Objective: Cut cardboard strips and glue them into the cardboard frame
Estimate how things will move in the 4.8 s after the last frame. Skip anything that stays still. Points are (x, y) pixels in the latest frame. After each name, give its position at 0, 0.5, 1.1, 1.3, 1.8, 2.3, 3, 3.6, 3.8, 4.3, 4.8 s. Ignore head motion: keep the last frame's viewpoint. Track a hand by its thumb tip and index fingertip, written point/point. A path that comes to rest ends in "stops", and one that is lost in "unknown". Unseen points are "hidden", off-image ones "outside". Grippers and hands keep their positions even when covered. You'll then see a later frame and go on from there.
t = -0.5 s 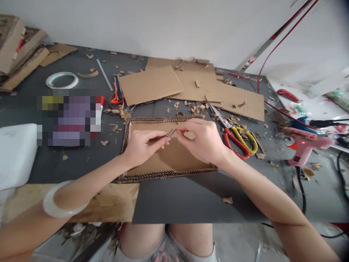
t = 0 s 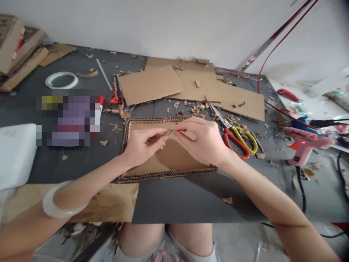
right hand: (178, 129)/(174, 132) (176, 133)/(175, 137) (186, 120)/(186, 127) (182, 130)/(175, 131) (176, 136)/(171, 144) (176, 137)/(168, 143) (175, 138)/(168, 141) (174, 137)/(168, 142) (174, 138)/(170, 143) (178, 135)/(175, 140) (192, 123)/(182, 121)

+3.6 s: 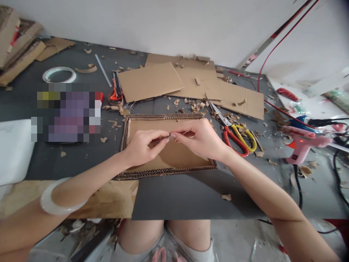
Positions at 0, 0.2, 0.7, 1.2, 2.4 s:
right hand: (175, 134)/(169, 139) (174, 134)/(170, 140) (178, 132)/(175, 137) (192, 120)/(182, 118) (174, 133)/(167, 138)

